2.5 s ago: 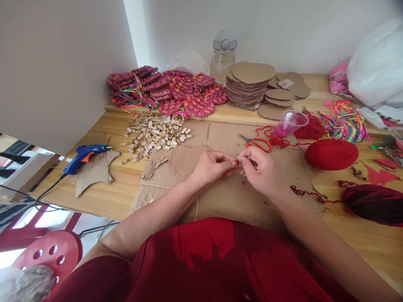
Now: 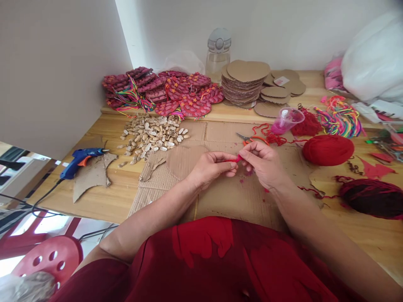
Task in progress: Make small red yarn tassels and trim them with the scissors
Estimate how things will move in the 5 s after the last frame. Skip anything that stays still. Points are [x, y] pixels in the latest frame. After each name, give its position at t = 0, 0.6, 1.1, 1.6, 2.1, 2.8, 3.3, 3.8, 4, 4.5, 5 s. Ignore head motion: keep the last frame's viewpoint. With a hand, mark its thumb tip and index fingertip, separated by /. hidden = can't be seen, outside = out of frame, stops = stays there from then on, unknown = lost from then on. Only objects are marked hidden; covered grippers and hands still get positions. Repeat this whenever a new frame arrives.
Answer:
small red and pink yarn tassel: [237, 159] [237, 158] [242, 161] [238, 163] [238, 161] [240, 160] [236, 165] stops
left hand: [239, 164]/[238, 161] [236, 162]/[235, 160] [237, 161]/[237, 161] [239, 165]/[237, 165] [238, 158]/[235, 160] [240, 160]/[236, 163] [244, 170]/[241, 164] [244, 163]/[240, 165] [246, 170]/[240, 169] [241, 171]/[235, 173] [242, 169]/[238, 170]
right hand: [239, 151]/[244, 154] [244, 147]/[239, 148] [244, 150]/[249, 159] [244, 150]/[247, 159] [246, 148]/[236, 148] [248, 150]/[251, 152] [250, 150]/[253, 150] stops

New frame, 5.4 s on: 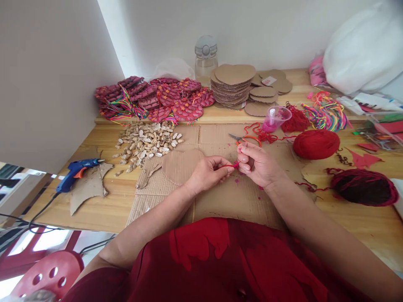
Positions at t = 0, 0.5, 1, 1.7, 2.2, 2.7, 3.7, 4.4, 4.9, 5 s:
small red and pink yarn tassel: [232, 165] [231, 167] [232, 165] [234, 164] [235, 167] [234, 164] [228, 156] [228, 159] [226, 159] [225, 158]
left hand: [235, 168]/[232, 170] [231, 170]/[230, 173] [233, 168]/[231, 171] [237, 167]/[232, 170] [237, 165]/[232, 171] [231, 157]/[232, 168] [227, 156]/[229, 156] [228, 151]/[233, 161] [236, 164]/[233, 160] [235, 162]/[231, 159]
right hand: [238, 148]/[243, 151] [238, 149]/[245, 152] [239, 148]/[244, 151] [242, 146]/[247, 149] [238, 148]/[244, 151] [245, 144]/[248, 147] [228, 158]/[226, 157] [237, 147]/[239, 153] [241, 144]/[241, 151] [241, 145]/[241, 152]

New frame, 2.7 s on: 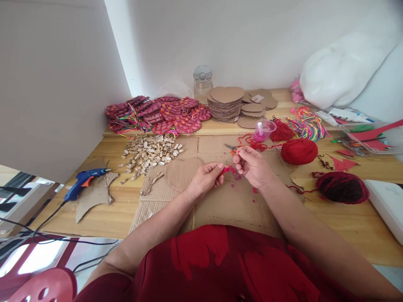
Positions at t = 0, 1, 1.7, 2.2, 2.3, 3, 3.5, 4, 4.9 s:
small red and pink yarn tassel: [229, 169] [223, 162] [224, 165] [222, 165] [221, 164] [218, 161] [219, 160] [219, 161] [224, 160]
left hand: [226, 163]/[227, 173] [222, 162]/[224, 162] [223, 158]/[228, 167] [230, 169]/[228, 166] [229, 167]/[227, 165] [222, 160]/[222, 166] [219, 159]/[220, 162] [223, 161]/[223, 163] [223, 160]/[225, 162]
right hand: [237, 152]/[240, 154] [223, 163]/[222, 163] [230, 154]/[233, 160] [234, 151]/[235, 158] [233, 152]/[234, 159] [229, 159]/[230, 166] [231, 163]/[233, 171] [230, 166]/[233, 176] [239, 161]/[240, 167]

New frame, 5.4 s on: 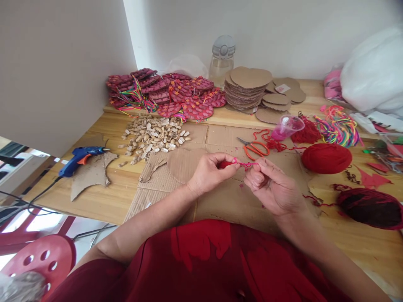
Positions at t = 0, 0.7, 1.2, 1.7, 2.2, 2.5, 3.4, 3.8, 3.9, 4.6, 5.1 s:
small red and pink yarn tassel: [235, 164] [235, 157] [237, 164] [237, 168] [239, 170] [237, 170] [235, 161] [231, 157] [232, 156] [229, 153] [229, 154]
orange-handled scissors: [253, 148] [253, 148] [253, 148] [253, 148] [253, 148] [253, 148] [254, 149] [258, 153] [261, 155] [259, 179] [259, 179]
left hand: [242, 165]/[239, 165] [240, 158]/[237, 159] [242, 162]/[239, 161] [244, 169]/[240, 168] [247, 173]/[242, 173] [249, 177]/[245, 173] [243, 165]/[239, 163] [238, 160]/[236, 159] [237, 159]/[235, 159] [233, 155]/[232, 153] [233, 156]/[232, 154]
right hand: [257, 163]/[260, 173] [249, 166]/[248, 175] [235, 174]/[235, 179] [249, 163]/[249, 170] [249, 161]/[248, 167] [250, 160]/[250, 166] [260, 156]/[263, 155] [259, 164]/[263, 165] [255, 163]/[257, 163] [253, 185]/[253, 189] [263, 184]/[253, 187]

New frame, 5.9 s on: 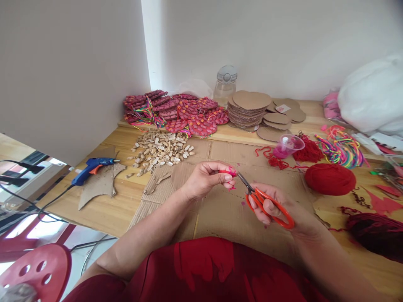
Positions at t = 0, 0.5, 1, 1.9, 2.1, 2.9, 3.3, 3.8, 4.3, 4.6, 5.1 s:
small red and pink yarn tassel: [230, 174] [230, 175] [230, 175] [231, 181] [230, 181] [233, 174] [236, 180] [248, 177] [248, 186] stops
orange-handled scissors: [261, 199] [261, 200] [261, 200] [260, 204] [259, 204] [254, 172] stops
left hand: [233, 177]/[233, 174] [234, 178]/[234, 175] [234, 179]/[234, 175] [238, 186]/[234, 184] [237, 186]/[234, 184] [236, 179]/[235, 176] [244, 184]/[243, 178] [241, 180]/[240, 182] [244, 186]/[248, 169] [249, 193]/[251, 191] [249, 194]/[247, 197]
right hand: [264, 203]/[256, 208] [264, 204]/[256, 208] [264, 204]/[256, 209] [261, 205]/[254, 214] [263, 204]/[253, 213] [254, 177]/[256, 173] [241, 186]/[238, 187] [262, 176]/[265, 190] [252, 185]/[254, 200] [251, 185]/[251, 199] [269, 175]/[266, 185]

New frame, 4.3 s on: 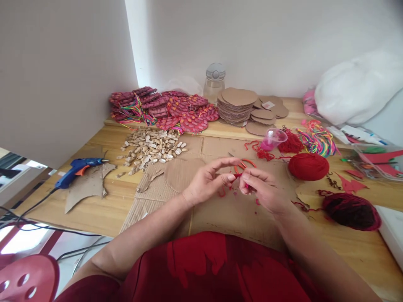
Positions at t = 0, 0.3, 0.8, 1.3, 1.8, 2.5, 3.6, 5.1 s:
small red and pink yarn tassel: [238, 175] [237, 178] [239, 178] [233, 180] [252, 169] [247, 170] [337, 109] hidden
left hand: [234, 175]/[238, 160] [239, 182]/[241, 180] [239, 182]/[238, 186] [238, 178]/[237, 184] [232, 176]/[235, 171] [237, 180]/[236, 182] [227, 174]/[228, 178] [217, 156]/[222, 161]
right hand: [242, 174]/[243, 188] [241, 174]/[241, 187] [256, 164]/[254, 174] [236, 175]/[235, 174] [257, 162]/[256, 165] [271, 156]/[273, 158] [330, 107]/[335, 113] [237, 188]/[238, 192]

